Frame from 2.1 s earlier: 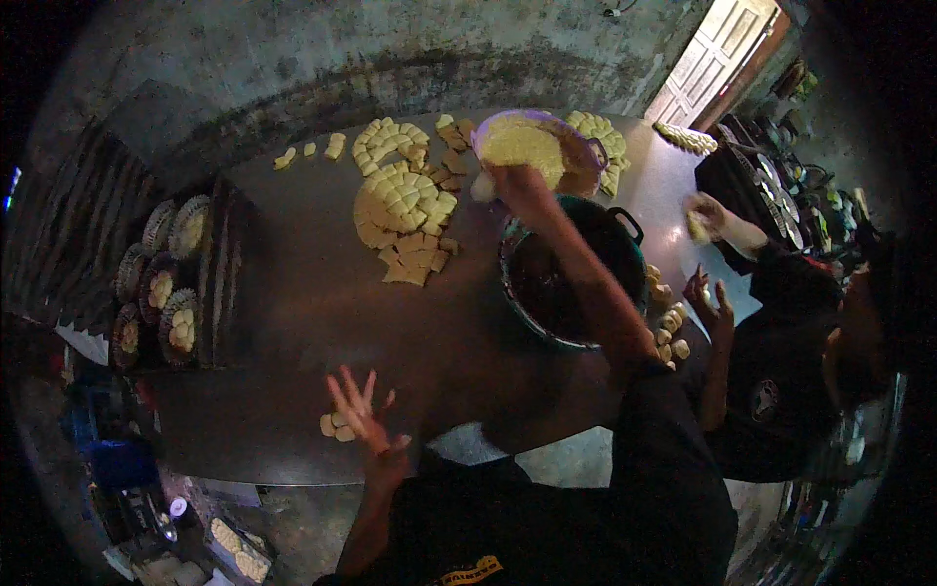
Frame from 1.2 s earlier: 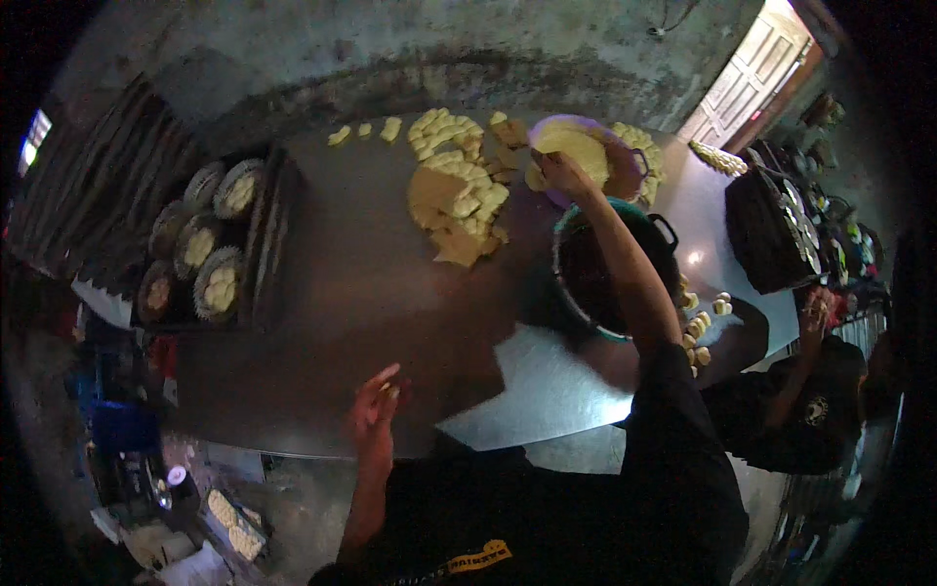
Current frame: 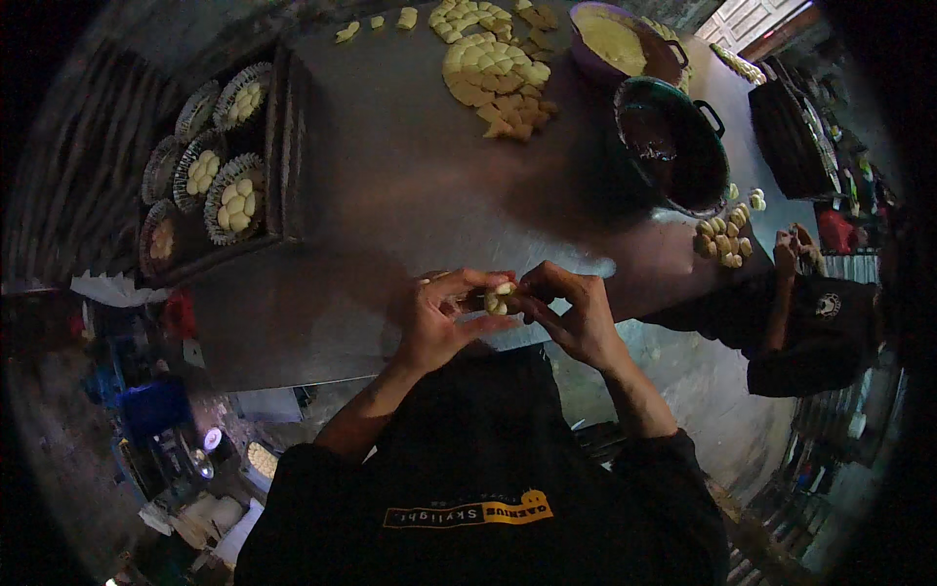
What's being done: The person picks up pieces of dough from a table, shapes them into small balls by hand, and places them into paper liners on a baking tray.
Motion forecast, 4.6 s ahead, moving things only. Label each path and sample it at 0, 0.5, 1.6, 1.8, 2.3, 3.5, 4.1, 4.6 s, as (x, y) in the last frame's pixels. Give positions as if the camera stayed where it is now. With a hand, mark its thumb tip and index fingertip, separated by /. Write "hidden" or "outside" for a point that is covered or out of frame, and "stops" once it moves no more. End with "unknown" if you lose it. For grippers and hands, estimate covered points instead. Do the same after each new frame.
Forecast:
small dough piece: (501, 299) (526, 278) (441, 290) (433, 273) stops
small dough piece: hidden hidden hidden hidden hidden (613, 245) (605, 234) (606, 74)
left hand: (504, 303)/(506, 286) (505, 269)/(519, 270) (430, 298)/(419, 277) (422, 297)/(405, 276) (417, 303)/(402, 285) (625, 262)/(619, 234) (627, 279)/(533, 203) (452, 344)/(420, 317)
right hand: (520, 308)/(523, 295) (541, 284)/(529, 261) (457, 304)/(437, 292) (430, 270)/(415, 259) (499, 173)/(496, 158) (610, 262)/(609, 234) (629, 243)/(611, 241) (577, 44)/(588, 63)

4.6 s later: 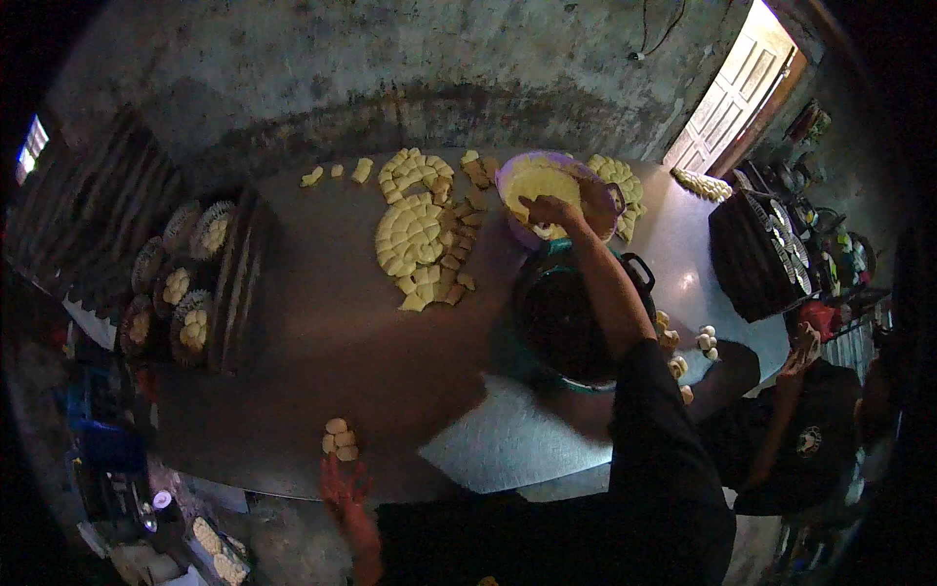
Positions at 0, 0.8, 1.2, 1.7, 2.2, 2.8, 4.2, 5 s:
small dough piece: (548, 229) (417, 293) (350, 423) (378, 461) (403, 451) (422, 472) (356, 422) (356, 422)
small dough piece: hidden hidden hidden hidden hidden hidden (423, 296) (397, 448)
left hand: (334, 489)/(322, 460) (321, 441)/(331, 418) (338, 442)/(345, 427) (366, 442)/(382, 436) (402, 448)/(404, 436) (443, 483)/(434, 451) (304, 459)/(292, 429) (383, 456)/(388, 444)
right hand: (519, 199)/(531, 218) (405, 275)/(411, 288) (360, 435)/(351, 408) (387, 492)/(375, 478) (428, 453)/(416, 436) (435, 476)/(430, 465) (416, 299)/(428, 289) (402, 468)/(401, 451)

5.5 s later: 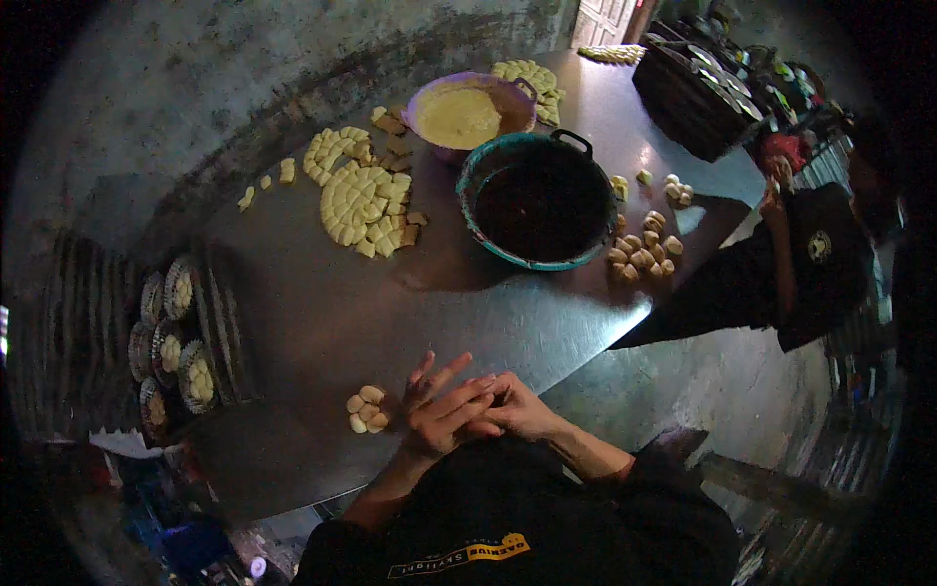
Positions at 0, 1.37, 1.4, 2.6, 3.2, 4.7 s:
small dough piece: (471, 406) (472, 139) (466, 142) (378, 450) (396, 428) hidden
left hand: (499, 435)/(492, 396) (358, 443)/(325, 429) (357, 437)/(325, 421) (369, 434)/(378, 423) (387, 417)/(395, 411) (370, 375)/(372, 357)
right hand: (476, 418)/(472, 419) (423, 121)/(439, 123) (423, 123)/(439, 123) (390, 476)/(370, 468) (414, 429)/(388, 410) (383, 402)/(392, 391)

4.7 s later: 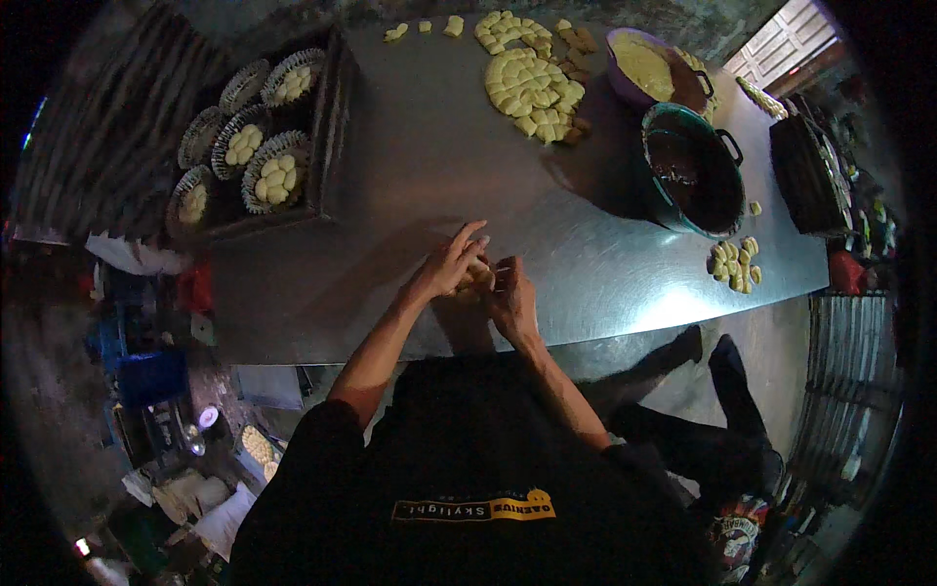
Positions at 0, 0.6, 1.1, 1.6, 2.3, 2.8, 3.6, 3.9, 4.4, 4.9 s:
cluster of dough balls: (474, 275) (477, 261) (246, 97) (246, 88) stops
small dough piece: hidden hidden hidden hidden (573, 142) (553, 274) (619, 329) (635, 157) (620, 97) (636, 93)
left hand: (480, 243)/(484, 228) (341, 283)/(349, 263) (290, 393)/(292, 375) (270, 410)/(275, 392) (330, 272)/(341, 260) (531, 286)/(533, 270) (674, 358)/(684, 316) (651, 279)/(568, 183) (473, 353)/(401, 341) (480, 295)/(441, 262)
right hand: (482, 276)/(492, 270) (471, 278)/(461, 249) (236, 51)/(236, 84) (246, 53)/(262, 44) (582, 125)/(580, 119) (553, 283)/(567, 257) (652, 327)/(634, 320) (661, 164)/(646, 161) (604, 81)/(596, 65) (621, 55)/(625, 65)

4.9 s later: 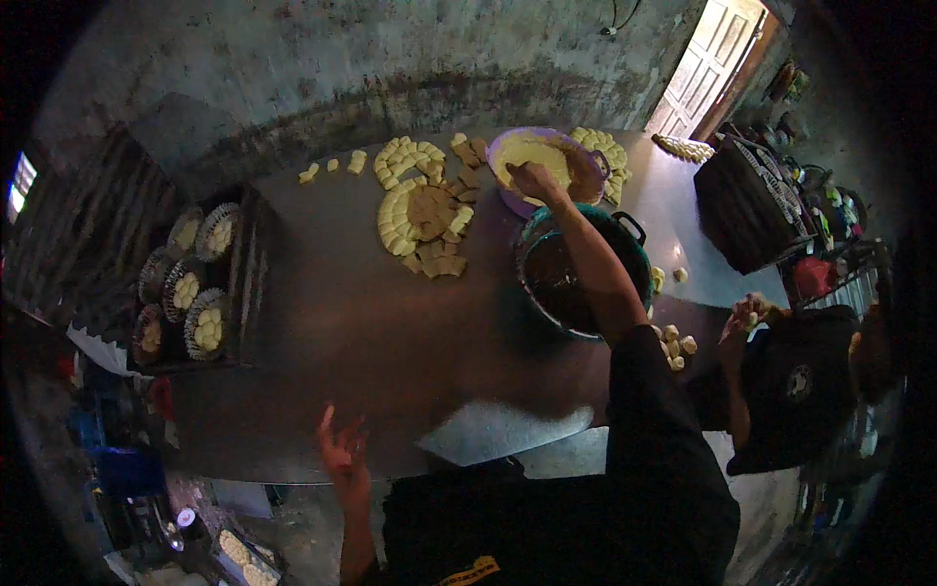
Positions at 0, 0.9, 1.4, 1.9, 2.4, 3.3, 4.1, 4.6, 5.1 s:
small dough piece: (530, 196) (388, 431) (400, 441) (428, 418) (441, 425) (370, 419) stops
small dough piece: hidden hidden hidden hidden hidden hidden (455, 415) (444, 449) (449, 382)
left hand: (357, 439)/(329, 411) (386, 440)/(387, 426) (393, 456)/(394, 441) (414, 411)/(427, 409) (443, 430)/(439, 415) (246, 468)/(253, 448) (385, 440)/(382, 416) (455, 468)/(459, 437) (467, 444)/(391, 351)
right hand: (504, 163)/(514, 171) (406, 454)/(384, 425) (410, 456)/(408, 445) (438, 417)/(427, 401) (447, 424)/(432, 410) (440, 298)/(451, 275) (453, 417)/(457, 406) (437, 450)/(435, 434) (469, 377)/(456, 374)

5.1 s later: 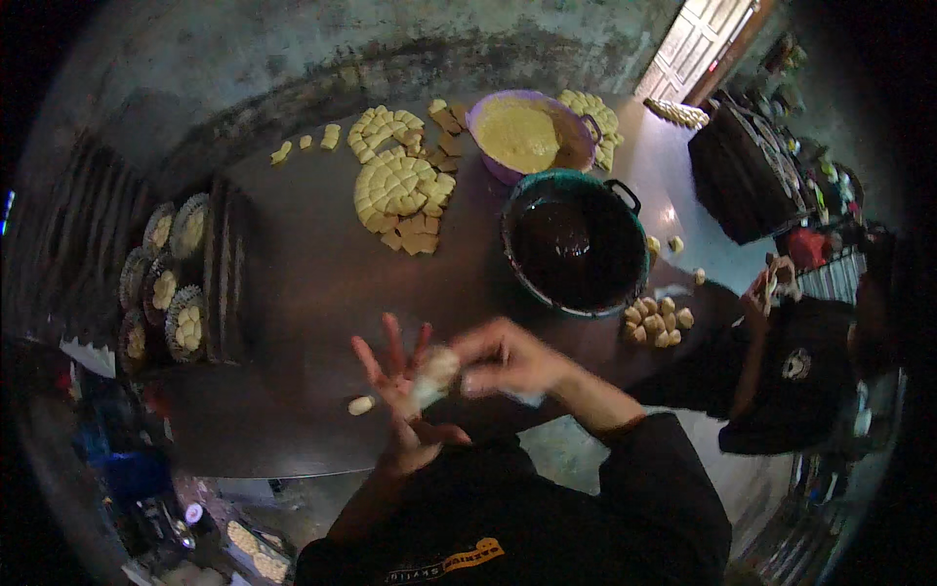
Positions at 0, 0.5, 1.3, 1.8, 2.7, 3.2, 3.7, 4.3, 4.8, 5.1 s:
small dough piece: (435, 375) (517, 166) (334, 399) (328, 419) (365, 413) (389, 425) (360, 443) (347, 399) stops
small dough piece: hidden hidden hidden hidden hidden hidden hidden hidden (443, 231) (455, 293)
left hand: (455, 445)/(371, 342) (366, 462)/(319, 434) (337, 404)/(351, 379) (360, 416)/(358, 396) (383, 403)/(385, 393) (421, 425)/(410, 399) (364, 431)/(362, 415) (263, 448)/(270, 427) (257, 441)/(268, 413) (327, 422)/(345, 402)
right hand: (457, 368)/(443, 363) (488, 136)/(501, 153) (361, 341)/(368, 352) (378, 407)/(355, 384) (406, 406)/(388, 388) (417, 422)/(410, 414) (390, 452)/(373, 440) (375, 379)/(367, 363) (437, 232)/(438, 217) (465, 300)/(466, 289)

